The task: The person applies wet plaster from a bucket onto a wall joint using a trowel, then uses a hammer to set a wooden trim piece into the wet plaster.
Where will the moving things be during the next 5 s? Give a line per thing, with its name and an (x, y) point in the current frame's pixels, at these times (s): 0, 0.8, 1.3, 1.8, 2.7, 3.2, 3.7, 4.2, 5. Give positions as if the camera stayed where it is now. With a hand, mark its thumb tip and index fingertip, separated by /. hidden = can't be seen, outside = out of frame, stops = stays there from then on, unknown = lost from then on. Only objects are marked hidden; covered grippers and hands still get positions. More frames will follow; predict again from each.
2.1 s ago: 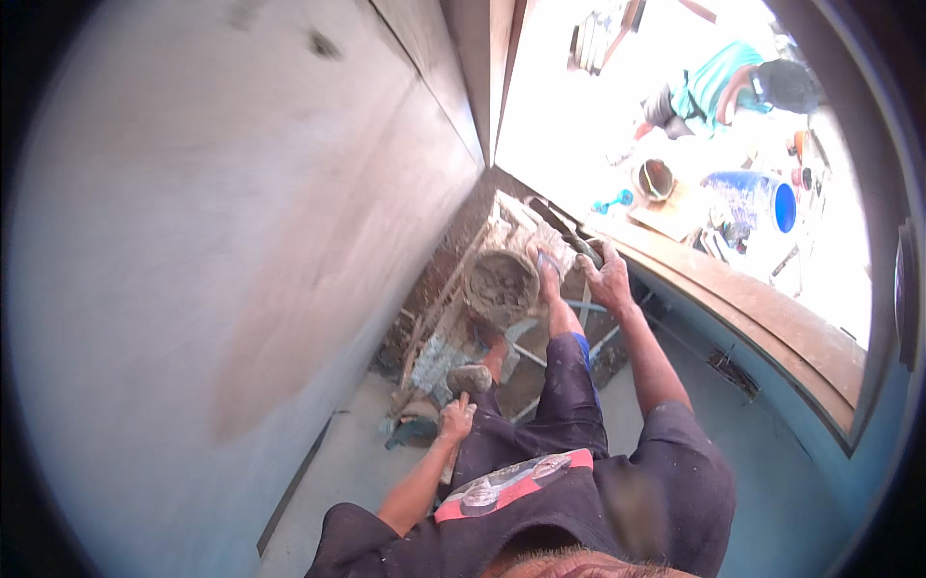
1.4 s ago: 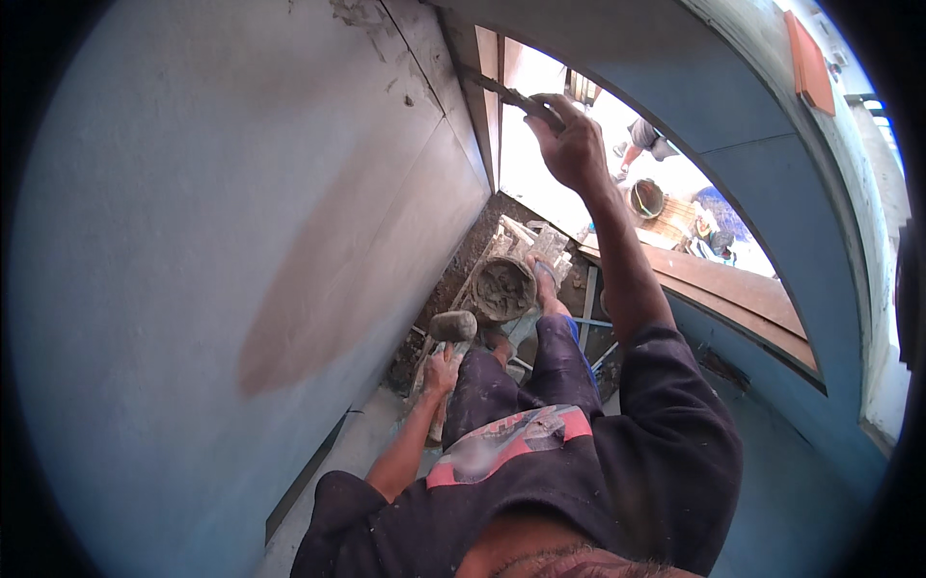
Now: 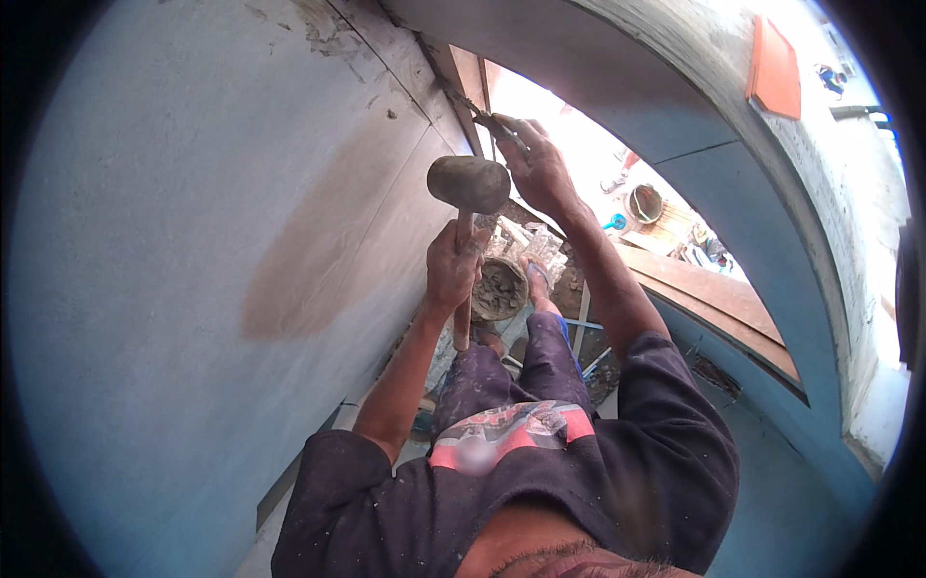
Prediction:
narrow metal trowel: (479, 116) (477, 103) (460, 99) (472, 109) (485, 153) (480, 148) (481, 146) (474, 133) (472, 135)
rubber mallet with wooden handle: (466, 220) (481, 181) (483, 184) (498, 170) (577, 177) (557, 171) (561, 169) (619, 200) (544, 179)
left hand: (484, 232)/(480, 243) (505, 195)/(493, 193) (461, 149)/(497, 128) (494, 135)/(514, 118) (483, 139)/(492, 133) (484, 144)/(493, 136) stops
right hand: (501, 139)/(501, 120) (488, 169)/(502, 115) (496, 159)/(502, 120) (538, 131)/(522, 116) (660, 224)/(631, 197) (601, 226)/(606, 185) (601, 230)/(610, 188) (665, 263)/(651, 230) (594, 211)/(575, 193)

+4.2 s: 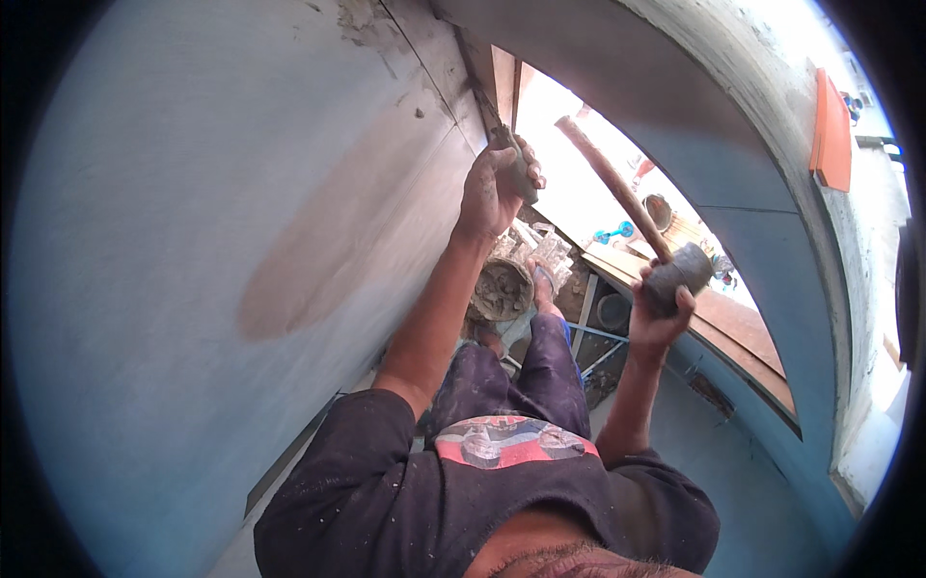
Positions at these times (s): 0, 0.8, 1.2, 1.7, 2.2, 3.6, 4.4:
narrow metal trowel: (502, 139) (501, 141) (500, 141) (504, 154) (500, 146) (499, 151) (501, 162)
rubber mallet with wooden handle: (641, 221) (566, 191) (592, 204) (588, 186) (596, 186) (582, 189) (582, 201)
right hand: (681, 290)/(669, 254) (615, 229)/(597, 208) (636, 250)/(619, 224) (642, 261)/(635, 212) (637, 256)/(629, 210) (623, 271)/(630, 215) (617, 283)/(628, 227)

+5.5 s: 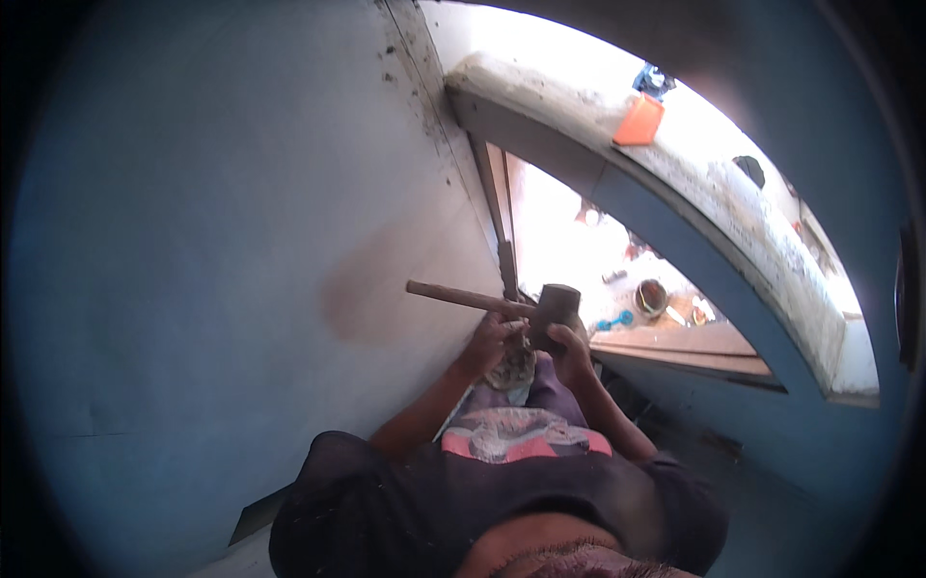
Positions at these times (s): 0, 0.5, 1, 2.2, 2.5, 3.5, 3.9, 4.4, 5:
narrow metal trowel: (509, 282) (454, 314) (460, 318) (502, 219) (479, 199) (452, 178) (413, 46) outside (462, 3)
rubber mallet with wooden handle: (509, 308) (448, 351) (426, 342) (392, 395) (389, 388) (392, 393) (394, 393) (400, 395) (402, 386)
left hand: (521, 325)/(528, 311) (449, 331)/(468, 325) (458, 337)/(467, 317) (404, 377)/(404, 370) (403, 371)/(404, 364) (406, 376)/(407, 372) (407, 377)/(409, 374) (411, 383)/(413, 382) (414, 373)/(416, 370)
right hand: (555, 329)/(545, 306) (506, 336)/(486, 335) (464, 343)/(461, 340) (500, 223)/(494, 229) (480, 202)/(475, 201) (471, 196)/(457, 199) (445, 72)/(427, 84) (472, 44)/(486, 18) (486, 41)/(491, 10)

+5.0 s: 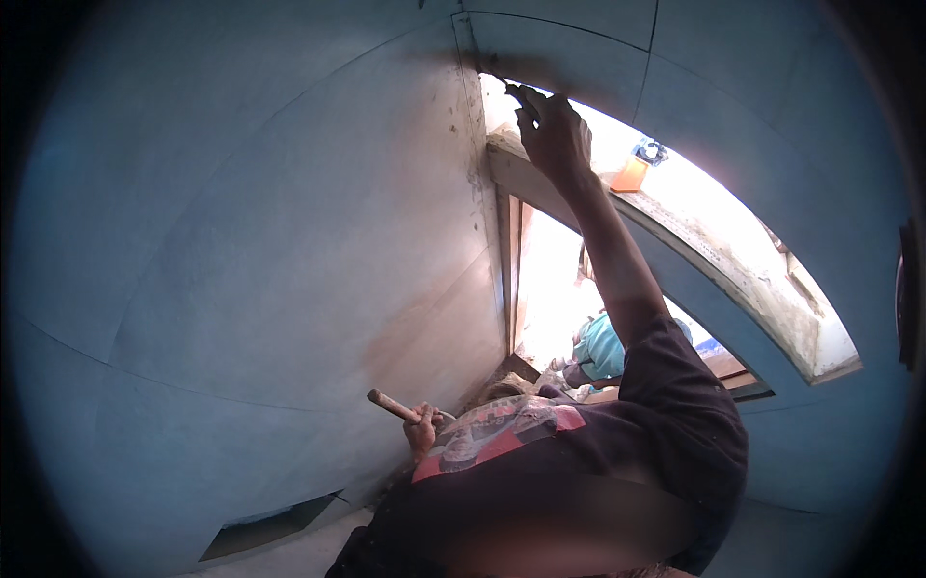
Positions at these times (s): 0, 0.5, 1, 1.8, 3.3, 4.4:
narrow metal trowel: (505, 84) (523, 53) (487, 22) (500, 36) (513, 35) (556, 385)
rubber mallet with wooden handle: (414, 418) (413, 414) (416, 415) (416, 410) (417, 416) (399, 471)
left hand: (427, 406)/(428, 404) (426, 404)/(428, 403) (429, 404)/(429, 402) (427, 400)/(430, 400) (432, 405)/(433, 407) (423, 468)/(420, 467)
right hand: (520, 114)/(524, 91) (537, 75)/(541, 60) (505, 45)/(513, 38) (514, 64)/(530, 45) (531, 56)/(538, 40) (558, 401)/(557, 403)

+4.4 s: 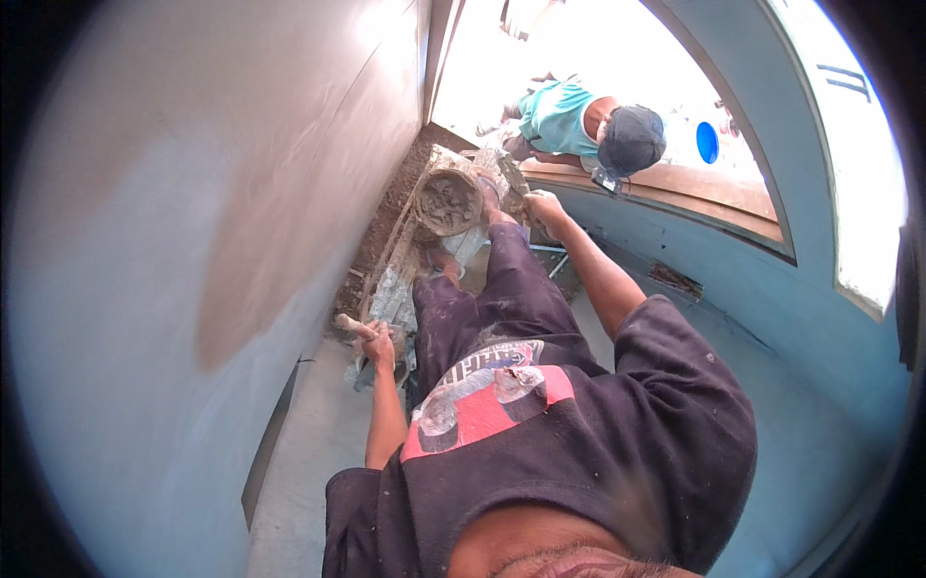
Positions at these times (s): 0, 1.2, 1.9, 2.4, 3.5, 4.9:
narrow metal trowel: (517, 184) (513, 106) (495, 99) (496, 127) (513, 78) outside
rubber mallet with wooden handle: (357, 329) (385, 348) (386, 361) (386, 361) hidden hidden
long narrow trim strip: hidden (457, 116) (455, 111) (447, 188) (402, 121) (354, 209)
left hand: (383, 323)/(378, 321) (418, 299)/(409, 300) (416, 278)/(404, 282) (408, 200)/(417, 201) (438, 302)/(413, 283) (394, 207)/(348, 183)
right hand: (524, 205)/(522, 207) (495, 119)/(502, 118) (474, 100)/(477, 103) (470, 144)/(473, 143) (446, 149)/(452, 92) (339, 160)/(295, 63)

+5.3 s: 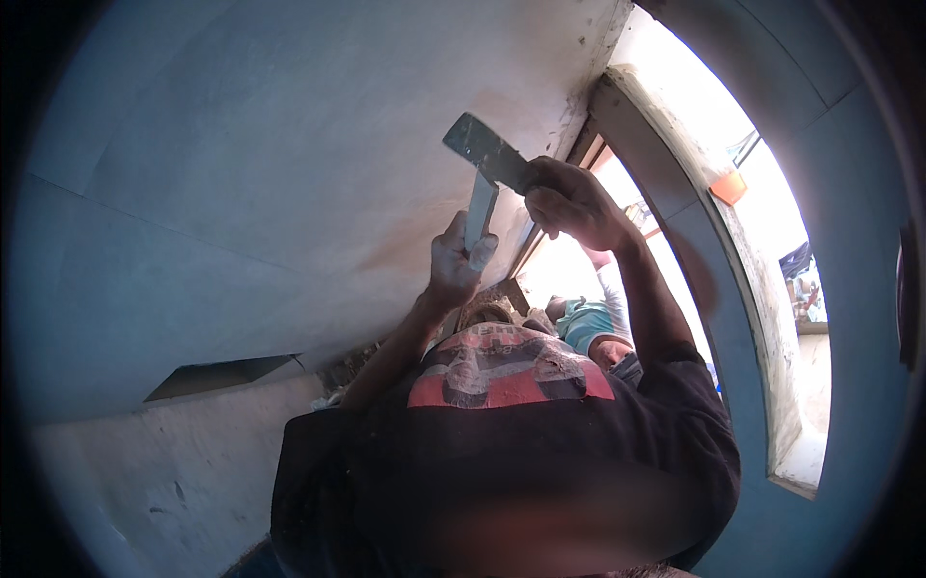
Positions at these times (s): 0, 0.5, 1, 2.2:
narrow metal trowel: (499, 160) (481, 216) (486, 222) (524, 192)
long narrow trim strip: (476, 231) (463, 241) (448, 244) (484, 241)
left hand: (487, 235)/(484, 238) (477, 246)/(472, 250) (466, 241)/(465, 244) (502, 243)/(498, 237)
right hand: (537, 192)/(525, 192) (523, 217)/(512, 222) (536, 226)/(520, 227) (548, 224)/(547, 214)

